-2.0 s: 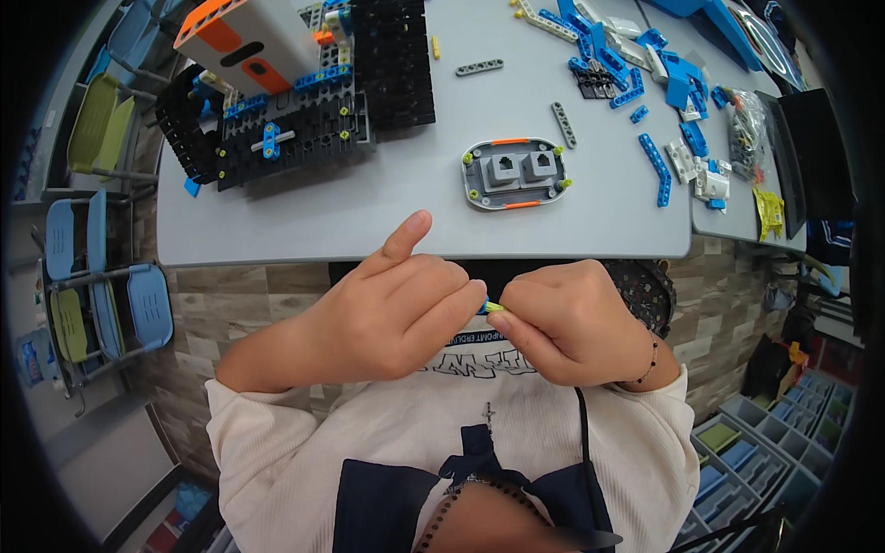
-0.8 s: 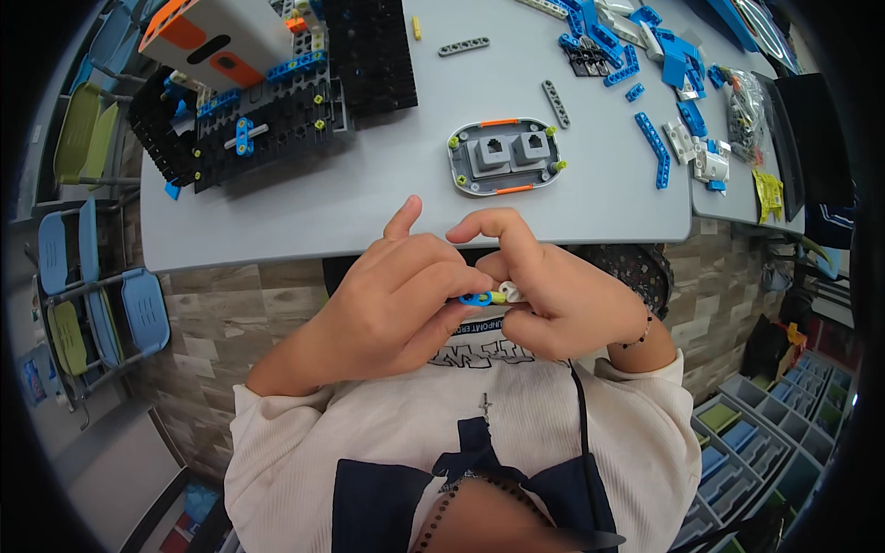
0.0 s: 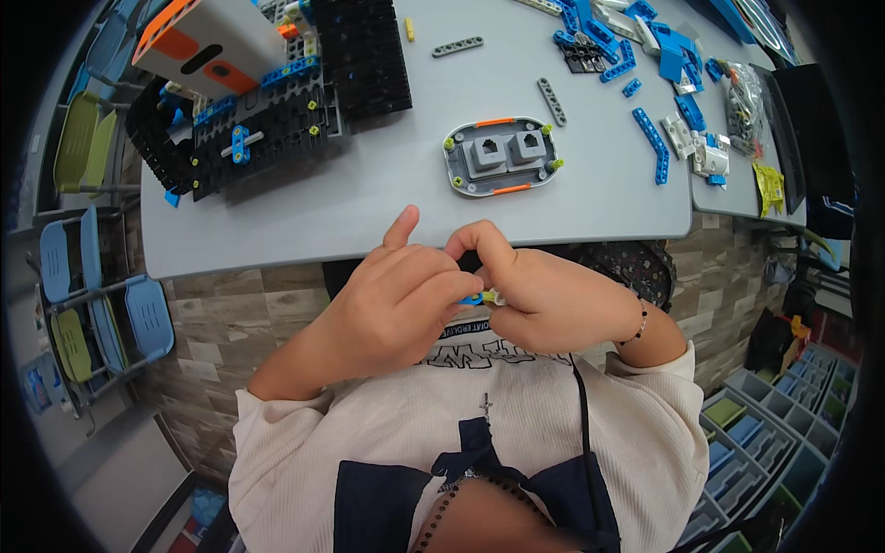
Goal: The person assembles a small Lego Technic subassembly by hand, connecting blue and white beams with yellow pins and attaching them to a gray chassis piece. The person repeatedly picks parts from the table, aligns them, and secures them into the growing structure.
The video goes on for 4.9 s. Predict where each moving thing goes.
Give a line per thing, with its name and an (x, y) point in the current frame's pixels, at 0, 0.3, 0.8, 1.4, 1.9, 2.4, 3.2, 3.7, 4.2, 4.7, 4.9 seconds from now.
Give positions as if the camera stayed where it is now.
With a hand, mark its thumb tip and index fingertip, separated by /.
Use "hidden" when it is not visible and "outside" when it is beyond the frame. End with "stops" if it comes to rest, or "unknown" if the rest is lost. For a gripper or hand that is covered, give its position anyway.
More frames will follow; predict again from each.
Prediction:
white straight beam: (499, 297) (505, 274) (514, 234) (523, 184) (523, 181) (521, 187) (522, 194) (518, 189) (502, 186) (501, 191) (512, 187)
short blue connector with lime pin: (473, 300) (470, 293) (474, 307) (465, 192) (466, 193) (462, 201) (470, 205) (467, 200) (455, 188) (453, 187) (440, 182)
left hand: (447, 298)/(475, 289) (442, 295)/(471, 286) (455, 304)/(473, 293) (462, 205)/(466, 182) (462, 207)/(464, 182) (458, 213)/(457, 191) (459, 219)/(455, 199) (460, 213)/(454, 196) (450, 194)/(440, 180) (451, 189)/(439, 177) (444, 188)/(419, 166)
right hand: (507, 310)/(459, 254) (496, 305)/(461, 259) (487, 313)/(456, 270) (561, 193)/(566, 173) (558, 182)/(564, 161) (556, 184)/(559, 164) (559, 194)/(558, 173) (555, 192)/(555, 170) (535, 214)/(546, 182) (531, 211)/(544, 200) (545, 197)/(579, 154)

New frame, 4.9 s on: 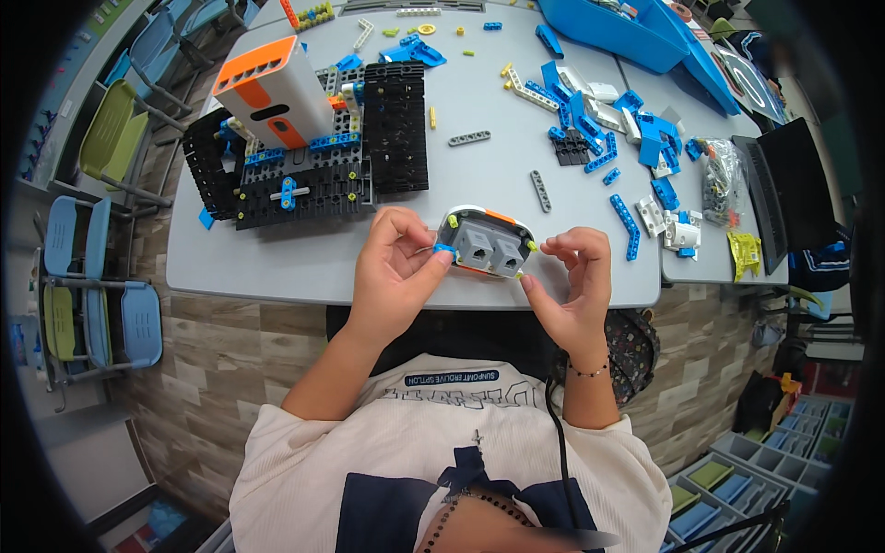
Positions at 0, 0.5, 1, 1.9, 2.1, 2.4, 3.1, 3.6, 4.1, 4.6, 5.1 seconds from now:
oval gray, white and orange sensor module: (485, 242) (513, 230) (512, 241) (495, 230) (503, 229) (495, 227) (481, 225) (477, 287) (654, 119) (648, 139) (484, 256)
white straight beam: (501, 260) (524, 252) (526, 258) (487, 251) (494, 246) (482, 248) hidden hidden hidden hidden hidden
short blue connector with lime pin: (444, 252) (480, 240) (485, 226) (459, 223) hidden hidden hidden hidden hidden hidden (472, 303)
left hand: (446, 257)/(428, 237) (448, 262)/(446, 200) (471, 249)/(471, 196) (503, 273)/(467, 180) (501, 272)/(479, 191) (499, 267)/(473, 197) (482, 278)/(452, 185) (450, 273)/(489, 198) (404, 256)/(450, 211) (441, 268)/(451, 201) (468, 316)/(506, 192)
right hand: (529, 270)/(558, 235) (553, 263)/(535, 218) (570, 278)/(530, 221) (514, 279)/(536, 212) (510, 280)/(535, 218) (500, 290)/(526, 223) (495, 298)/(512, 246) (483, 326)/(472, 224) (628, 138)/(676, 97) (632, 162)/(664, 120) (507, 292)/(507, 210)

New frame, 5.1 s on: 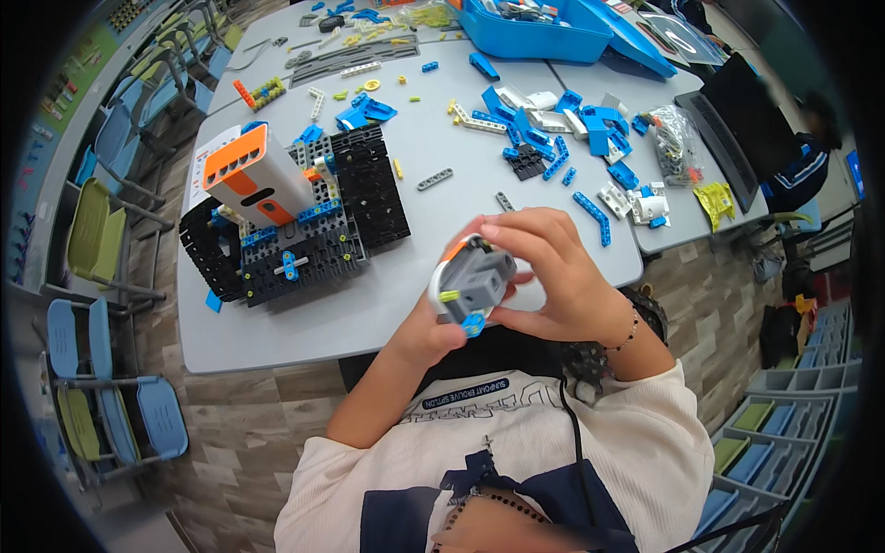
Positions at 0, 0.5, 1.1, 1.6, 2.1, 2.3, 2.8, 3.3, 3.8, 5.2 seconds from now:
oval gray, white and orange sensor module: (472, 281) (495, 275) (486, 266) (484, 267) (482, 270) (481, 271) (479, 277) (474, 277) (469, 273) (466, 272)
white straight beam: hidden (506, 298) (493, 280) (493, 280) (488, 285) (487, 286) (481, 293) (471, 292) (462, 288) (459, 294)
short blue connector with lime pin: (473, 324) (458, 303) (450, 278) (451, 281) (446, 281) (444, 280) (443, 276) (448, 264) (443, 257) hidden
left hand: (471, 335)/(477, 220) (444, 309)/(440, 227) (444, 290)/(442, 269) (443, 294)/(441, 274) (439, 291)/(434, 274) (437, 290)/(430, 276) (435, 289)/(428, 273) (466, 308)/(441, 254) (471, 312)/(451, 260) (494, 331)/(465, 256)
right hand: (501, 306)/(481, 237) (510, 307)/(511, 242) (492, 296)/(498, 241) (506, 302)/(502, 239) (508, 305)/(499, 244) (508, 307)/(498, 247) (506, 323)/(499, 258) (529, 301)/(511, 245) (488, 138)/(475, 116) (434, 110)/(432, 109)

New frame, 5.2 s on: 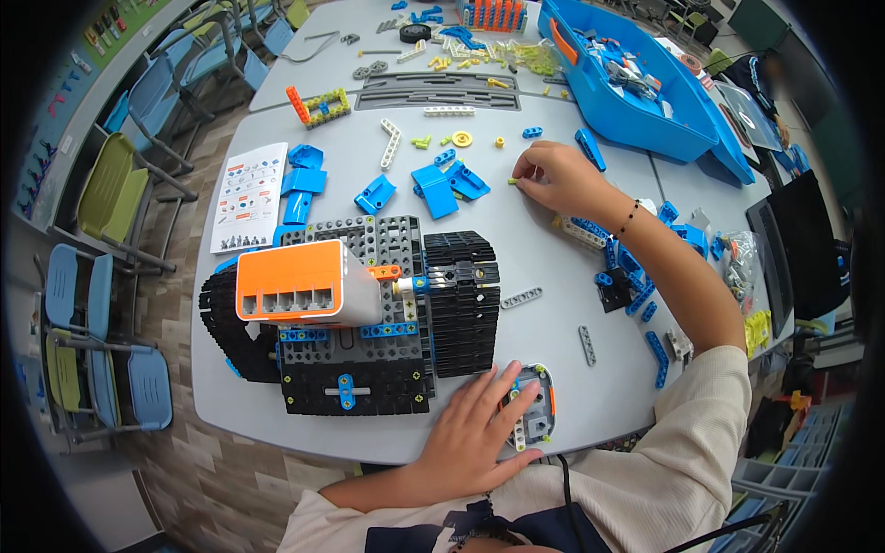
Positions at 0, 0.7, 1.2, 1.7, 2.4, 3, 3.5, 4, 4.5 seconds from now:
white straight beam: (448, 111) (448, 111) (500, 61) (535, 100) (442, 189) (559, 153) (357, 98) (342, 114) (345, 108)
small lime pin: (512, 181) (514, 184) (514, 184) (514, 184) (472, 217) stops
right hand: (523, 184)/(520, 180) (475, 112)/(471, 107) (504, 77)/(504, 69) (509, 117)/(510, 117) (451, 197)/(434, 187) (541, 165)/(540, 167) (367, 110)/(356, 99) (355, 112)/(338, 102) (356, 109)/(340, 99)

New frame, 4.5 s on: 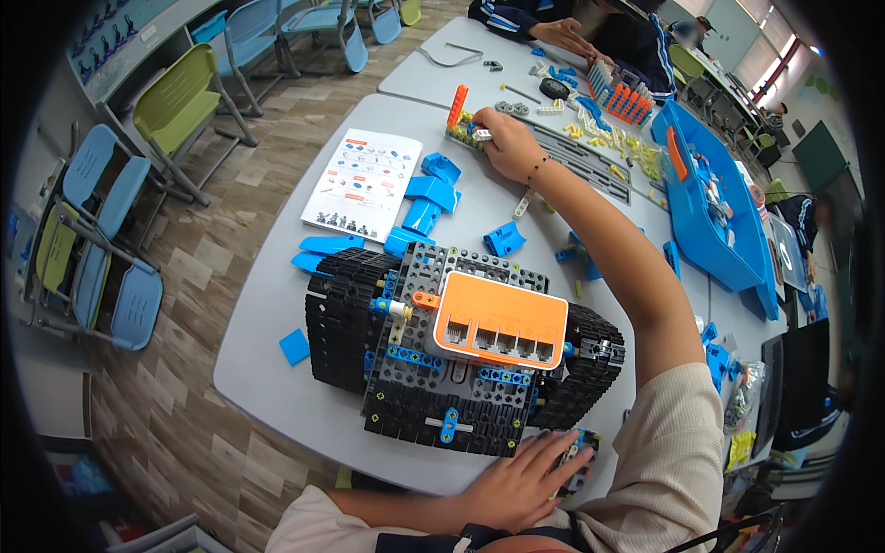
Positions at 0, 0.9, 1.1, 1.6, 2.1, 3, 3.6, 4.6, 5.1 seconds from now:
white straight beam: (483, 135) (471, 154) (474, 145) (502, 119) (599, 191) (574, 243) (544, 225) (575, 533) (615, 458)
short blue connector: hidden hidden (461, 139) (487, 116) hidden hidden hidden (570, 524) (579, 521)
lime frame with orange beam: (463, 127) (453, 140) (459, 148) (465, 141) (472, 139) stops
large blue curved panel: (587, 253) (587, 253) (587, 253) (587, 253) (587, 253) (583, 259) hidden (635, 279) (635, 279)
short blue beam: (566, 253) (566, 253) (566, 253) (566, 253) (566, 253) (566, 253) (528, 242) (563, 276) (563, 276)
left hand: (556, 497)/(587, 445) (446, 137)/(463, 112) (447, 138)/(456, 123) (444, 141)/(457, 117) (343, 171)/(351, 94) (369, 450)/(373, 429) (397, 416)/(416, 396) (540, 533)/(545, 527) (510, 472)/(518, 458)
right hand: (484, 139)/(473, 122) (477, 154)/(462, 138) (478, 151)/(464, 134) (493, 124)/(492, 117) (593, 195)/(593, 189) (583, 248)/(566, 236) (550, 234)/(545, 225) (549, 532)/(549, 520) (610, 459)/(610, 440)

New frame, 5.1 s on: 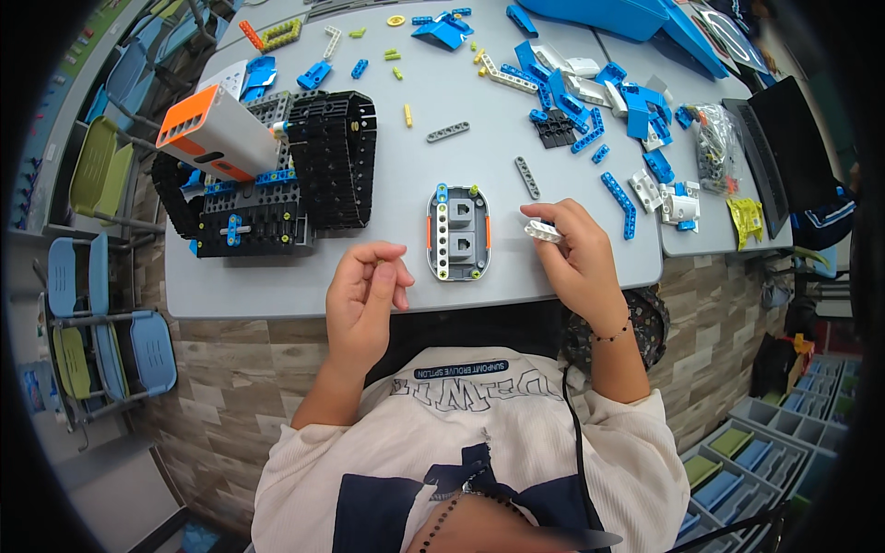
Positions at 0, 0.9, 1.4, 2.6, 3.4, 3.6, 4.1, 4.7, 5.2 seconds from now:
white straight beam: (543, 231) (571, 301) (572, 327) (547, 328) (490, 311) (488, 314) (481, 318) (475, 344) (480, 348)
short blue connector: (511, 316) (522, 298) (518, 323) (482, 341) (416, 298) (415, 303) (412, 317) (416, 340) (424, 350)
lime axle pin: hidden (485, 310) (486, 327) hidden (439, 303) (438, 305) (435, 316) (440, 343) (447, 347)
left hand: (390, 268)/(394, 251) (498, 324)/(482, 256) (503, 341)/(489, 260) (490, 367)/(500, 294) (424, 314)/(428, 283) (423, 323)/(421, 287) (427, 336)/(415, 302) (432, 367)/(424, 328) (447, 374)/(436, 337)
right hand: (545, 238)/(528, 211) (518, 315)/(540, 292) (509, 342)/(532, 321) (487, 355)/(488, 327) (483, 317)/(478, 301) (482, 320)/(477, 303) (476, 326)/(465, 307) (470, 360)/(467, 320) (470, 364)/(467, 329)

